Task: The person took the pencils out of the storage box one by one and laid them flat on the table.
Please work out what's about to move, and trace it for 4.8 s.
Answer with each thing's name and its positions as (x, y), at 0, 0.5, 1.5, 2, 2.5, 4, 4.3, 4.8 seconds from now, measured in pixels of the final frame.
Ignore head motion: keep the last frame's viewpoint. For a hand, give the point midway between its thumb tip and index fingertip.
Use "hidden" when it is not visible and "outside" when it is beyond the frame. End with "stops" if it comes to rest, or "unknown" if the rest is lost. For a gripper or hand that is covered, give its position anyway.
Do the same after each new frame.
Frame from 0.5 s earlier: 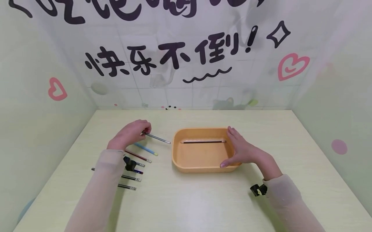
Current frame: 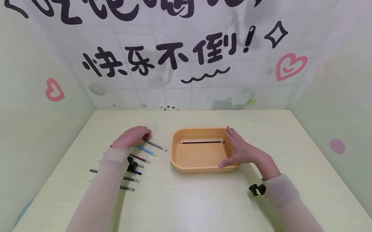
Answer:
black pencil with white eraser: (202, 142) (202, 142) (202, 142) (202, 142) (202, 142) (202, 145) (202, 140) (187, 139)
left hand: (140, 140) (144, 139) (173, 136) (188, 142) (195, 145) (192, 144) (190, 139) (171, 138)

